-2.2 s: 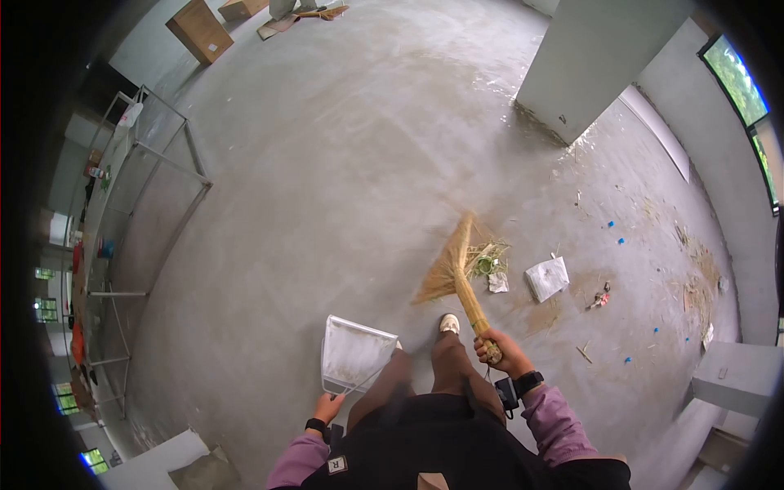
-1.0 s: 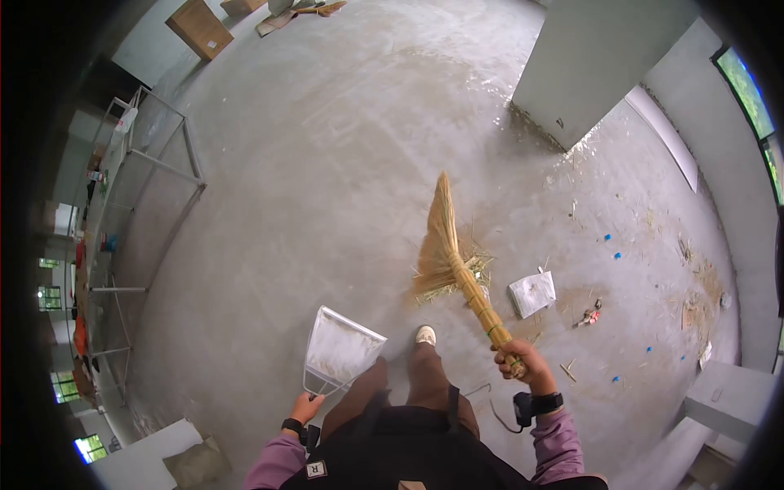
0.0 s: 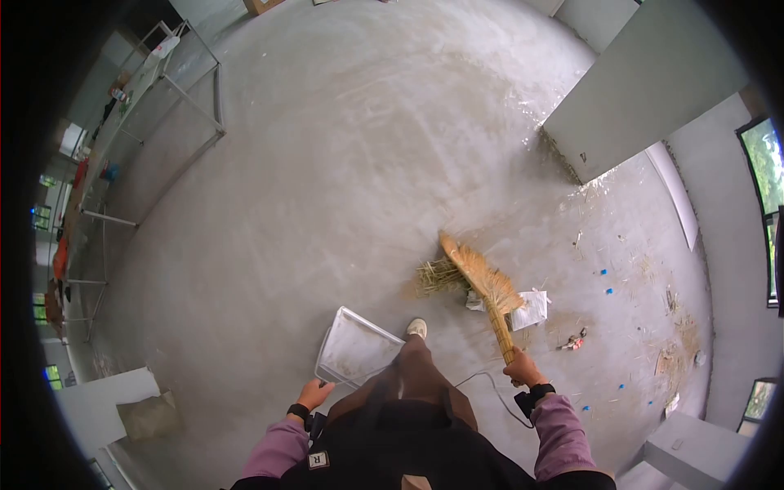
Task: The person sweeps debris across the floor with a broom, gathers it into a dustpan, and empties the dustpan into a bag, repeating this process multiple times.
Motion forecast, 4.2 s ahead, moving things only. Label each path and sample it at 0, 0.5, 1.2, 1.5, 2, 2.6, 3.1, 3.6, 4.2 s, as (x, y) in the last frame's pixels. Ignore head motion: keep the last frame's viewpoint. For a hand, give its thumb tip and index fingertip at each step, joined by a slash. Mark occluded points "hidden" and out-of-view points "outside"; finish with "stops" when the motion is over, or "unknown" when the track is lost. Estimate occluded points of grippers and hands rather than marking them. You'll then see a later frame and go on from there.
straw broom: (490, 298) (485, 300) (475, 269) (488, 302) (420, 304) (431, 309) (398, 319) (477, 332) (572, 401)
white dustpan: (356, 348) (338, 350) (349, 347) (356, 343) (351, 354) (333, 380) (333, 377) (359, 368) (417, 359)
left hand: (333, 385)/(324, 388) (321, 387)/(316, 396) (322, 380)/(317, 389) (332, 379)/(326, 389) (329, 393)/(322, 401) (316, 407)/(312, 414) (316, 402)/(314, 408) (332, 390)/(325, 394) (369, 381)/(360, 390)
right hand: (509, 368)/(514, 351) (515, 382)/(521, 358) (513, 331)/(513, 311) (547, 361)/(542, 340) (473, 385)/(471, 365) (468, 367)/(466, 368) (449, 380)/(445, 379) (507, 390)/(501, 388) (556, 455)/(553, 453)

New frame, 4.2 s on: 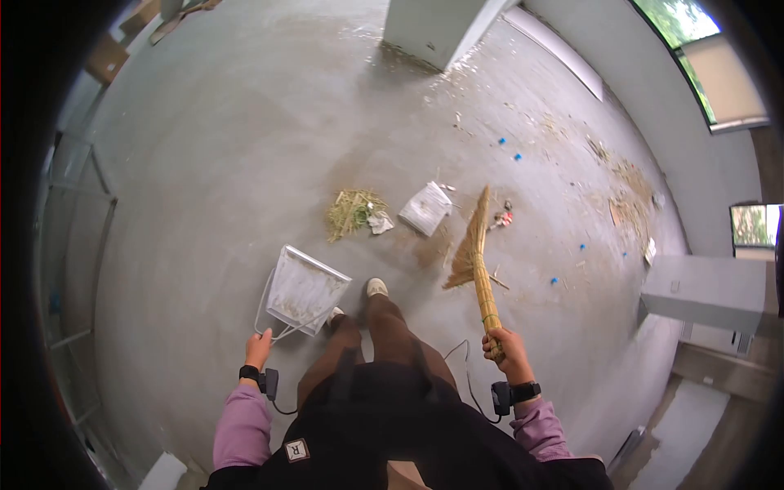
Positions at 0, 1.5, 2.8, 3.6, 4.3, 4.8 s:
straw broom: (478, 263) (445, 286) (420, 289) (446, 199) (410, 196) (396, 160)
white dustpan: (305, 290) (292, 309) (273, 316) (263, 265) (269, 247) (259, 250)
left hand: (270, 330)/(271, 344) (263, 348)/(260, 359) (251, 344)/(249, 351) (244, 298)/(242, 305) (252, 283)/(247, 295) (242, 287)/(236, 299)
right hand: (492, 332)/(489, 331) (472, 352)/(468, 356) (415, 328)/(417, 335) (470, 254)/(474, 256) (482, 270)/(481, 251) (437, 223)/(440, 207)

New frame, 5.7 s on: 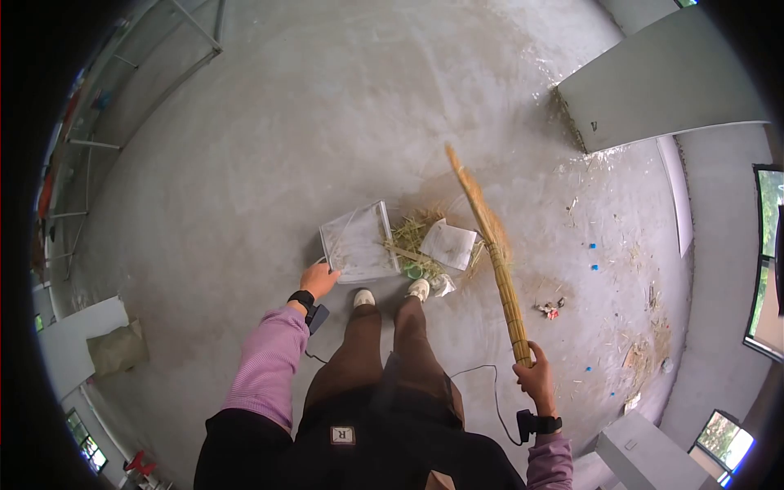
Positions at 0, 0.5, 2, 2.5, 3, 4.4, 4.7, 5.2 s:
straw broom: (494, 247) (426, 258) (442, 218) (487, 247) (484, 235) (452, 290) (436, 322) (498, 312)
white dustpan: (360, 244) (334, 266) (349, 265) (348, 264) (358, 263) (337, 299) (341, 313) (375, 303)
left hand: (338, 272)/(328, 274) (312, 287)/(303, 290) (326, 293)/(315, 296) (332, 298)/(323, 301) (342, 293)/(334, 295) (330, 326)/(325, 331) (326, 330)/(320, 334) (360, 325)/(351, 327)
right hand: (518, 369)/(529, 345) (464, 372)/(469, 351) (474, 278)/(470, 281) (515, 318)/(509, 320) (508, 300)/(501, 303) (491, 374)/(487, 368) (482, 379)/(478, 371) (534, 373)/(528, 364)

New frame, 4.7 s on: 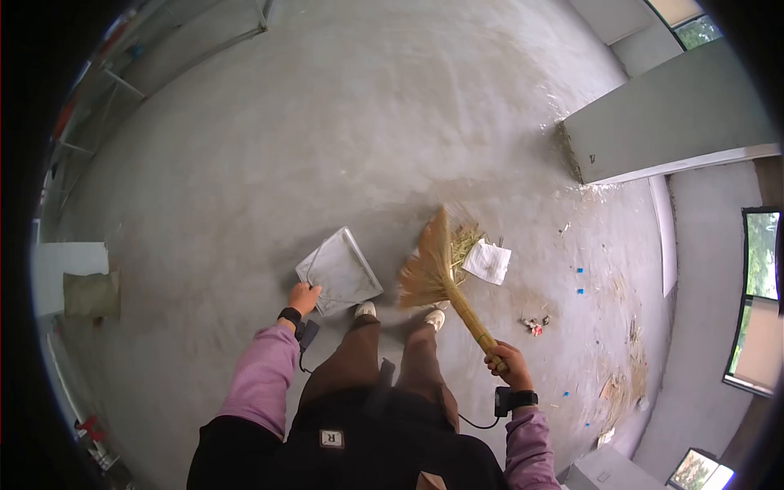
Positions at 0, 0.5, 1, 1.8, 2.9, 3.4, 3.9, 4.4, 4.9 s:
straw broom: (448, 282) (513, 279) (573, 281) (511, 271) (529, 287) (508, 339) (489, 288) (514, 273) (497, 266)
white dustpan: (338, 271) (380, 263) (444, 264) (447, 261) (441, 263) (407, 259) (392, 257) stops
pile of straw and leaves: (463, 246) (463, 246) (463, 246) (463, 246) (402, 247) (387, 243) (375, 245) stops
flat white paper bag: (488, 261) (488, 261) (488, 261) (488, 261) (419, 268) (409, 268) (398, 267) stops
left hand: (318, 285)/(309, 292) (360, 282)/(348, 286) (428, 279)/(414, 280) (440, 276)/(427, 276) (432, 277)/(420, 278) (401, 282)/(388, 284) (395, 281)/(383, 282) stops
right hand: (495, 349)/(488, 343) (548, 348)/(540, 340) (582, 358)/(584, 343) (524, 338)/(525, 323) (547, 363)/(542, 353) (514, 374)/(508, 376) (493, 311)/(491, 312) (530, 332)/(525, 334) (504, 289)/(500, 292)

